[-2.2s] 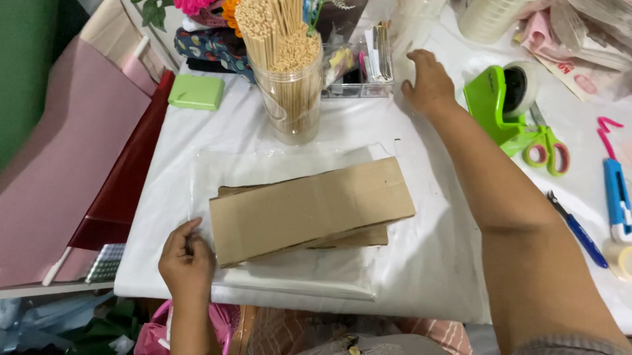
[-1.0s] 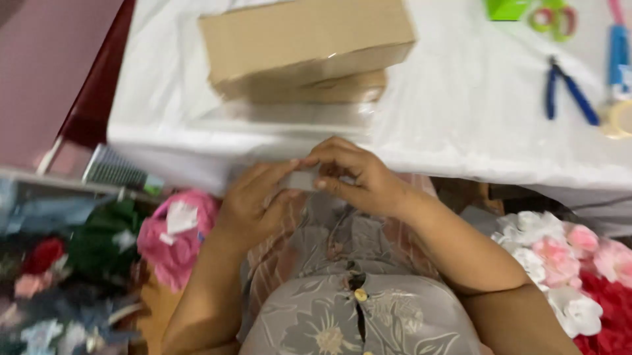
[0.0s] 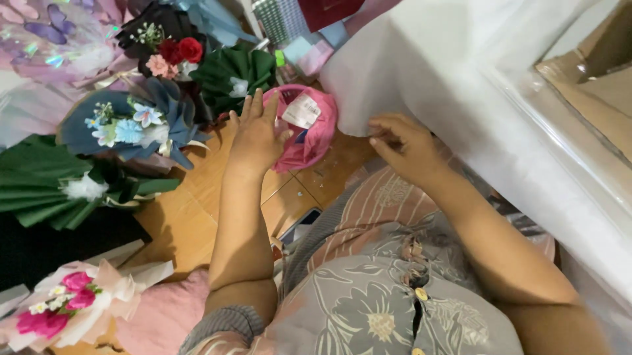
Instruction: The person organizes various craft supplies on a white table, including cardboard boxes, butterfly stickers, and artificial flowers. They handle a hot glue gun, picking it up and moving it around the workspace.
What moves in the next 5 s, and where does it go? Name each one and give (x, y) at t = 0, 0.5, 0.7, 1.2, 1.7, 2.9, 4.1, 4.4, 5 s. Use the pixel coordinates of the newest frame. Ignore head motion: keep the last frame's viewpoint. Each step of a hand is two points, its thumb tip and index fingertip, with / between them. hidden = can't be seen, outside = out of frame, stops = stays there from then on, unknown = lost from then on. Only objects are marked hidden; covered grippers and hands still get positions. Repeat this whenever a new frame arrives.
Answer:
left hand: (290, 136)/(276, 97) (508, 260)/(540, 222) outside outside outside outside outside outside outside
right hand: (371, 141)/(368, 125) (631, 247)/(631, 236) outside outside outside outside outside outside outside

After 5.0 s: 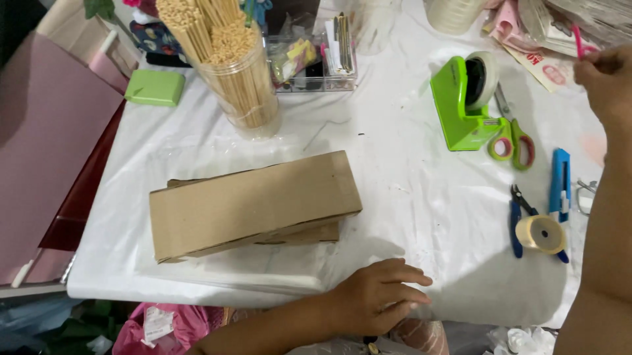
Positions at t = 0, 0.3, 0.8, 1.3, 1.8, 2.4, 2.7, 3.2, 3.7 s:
pink pipe cleaner: (582, 44) (355, 57) (304, 76) stops
plastic pack of butterfly stickers: (573, 22) (573, 22) (573, 22) (573, 22) (573, 22) (573, 22) (618, 12) outside hidden
left hand: (414, 301)/(426, 301) (391, 330)/(406, 330) (351, 326)/(364, 327) (398, 321)/(414, 325) (412, 279)/(422, 277) (405, 270)/(412, 267) (400, 267)/(409, 261) (399, 264)/(408, 257) (401, 271)/(413, 267)
right hand: (576, 59)/(586, 56) (366, 69)/(358, 55) (324, 70)/(316, 53) (506, 153)/(512, 152) outside (553, 47)/outside (549, 45)/outside (603, 21)/(589, 7) unknown

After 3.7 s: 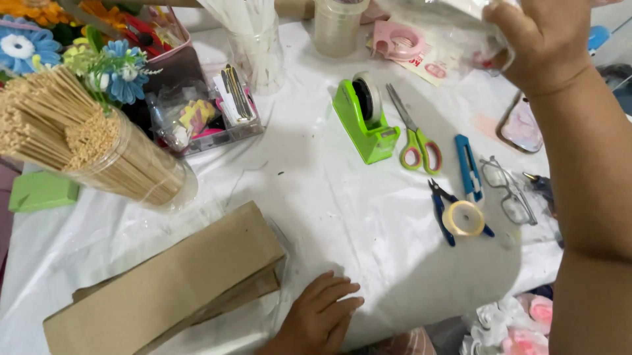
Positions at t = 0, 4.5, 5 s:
left hand: (348, 310)/(358, 302) (349, 302)/(343, 278) (347, 303)/(341, 279)

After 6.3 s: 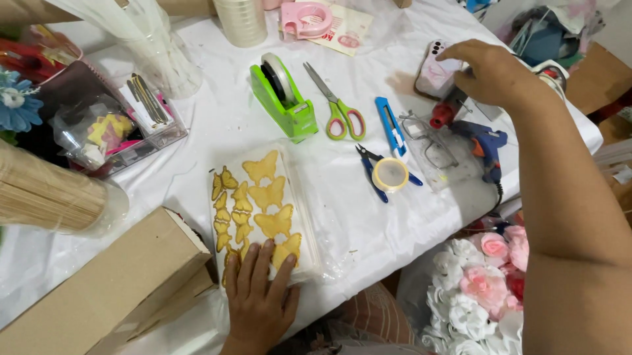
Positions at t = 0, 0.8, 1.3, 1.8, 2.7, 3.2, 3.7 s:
clear plastic wrapper: hidden (380, 43) (416, 75) (384, 221) (245, 338) (282, 299) (307, 302)
left hand: (296, 281)/(292, 259) (289, 282)/(290, 258) (297, 285)/(294, 262) outside/(238, 308) outside (229, 332)/(247, 329) (246, 333)/(250, 338)
right hand: (461, 75)/(439, 59) (390, 63)/(375, 67) (411, 53)/(421, 37) (387, 250)/(393, 221) (354, 76)/(369, 44) (348, 60)/(355, 55) (343, 58)/(355, 54)

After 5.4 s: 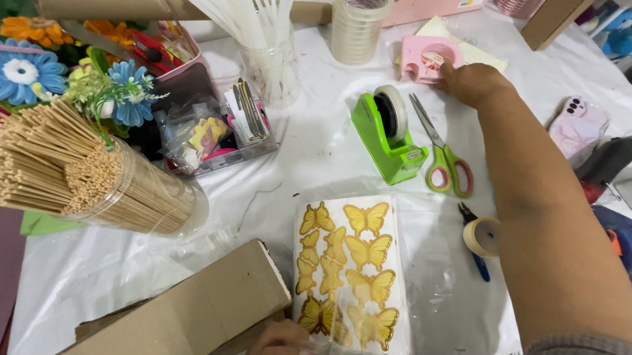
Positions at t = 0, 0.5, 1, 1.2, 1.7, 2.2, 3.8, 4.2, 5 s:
clear plastic wrapper: (336, 340) outside outside outside outside outside hidden hidden hidden
clear plastic wrapper with white strip: (484, 54) (503, 126) (543, 153) (615, 191) outside outside hidden hidden hidden
pink tape dispenser on backing card: (436, 59) (452, 129) (469, 167) stops
left hand: (279, 352)/(277, 347) outside outside outside outside outside outside outside outside
right hand: (437, 89)/(449, 75) (460, 152)/(469, 145) (534, 160)/(531, 146) (602, 181)/(618, 182) outside outside outside (489, 208)/(498, 171) (420, 283)/(431, 220)

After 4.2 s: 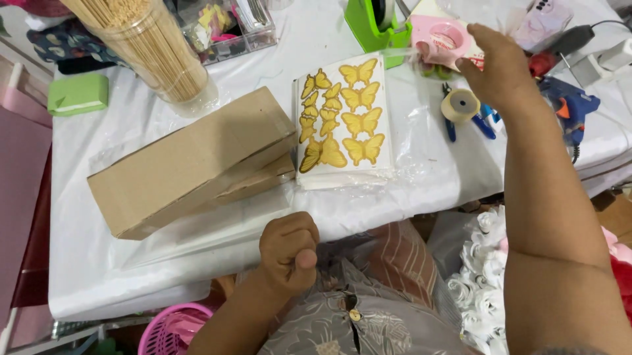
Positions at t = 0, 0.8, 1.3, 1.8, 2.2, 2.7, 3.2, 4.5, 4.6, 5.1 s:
plastic pack of butterfly stickers: (342, 118) (342, 118) (342, 118) (341, 124) (372, 124) (369, 170) (372, 169) (374, 169) (373, 170) (369, 172)
clear plastic wrapper: hidden hidden hidden hidden (268, 196) (284, 241) hidden hidden hidden (260, 229)
left hand: (309, 255)/(303, 259) (359, 209)/(344, 179) (356, 216)/(345, 175) (366, 228)/(365, 194) (298, 187)/(271, 144) (312, 247)/(308, 224) (298, 262)/(293, 264) (309, 227)/(305, 233) (308, 227)/(304, 232) (286, 219)/(270, 172)
right hand: (459, 64)/(467, 29) (400, 119)/(411, 75) (446, 107)/(451, 70) (409, 134)/(403, 140) (464, 87)/(451, 89) (432, 266)/(422, 256) (430, 281)/(419, 262) (372, 248)/(356, 229) (373, 245)/(354, 225) (418, 198)/(386, 162)

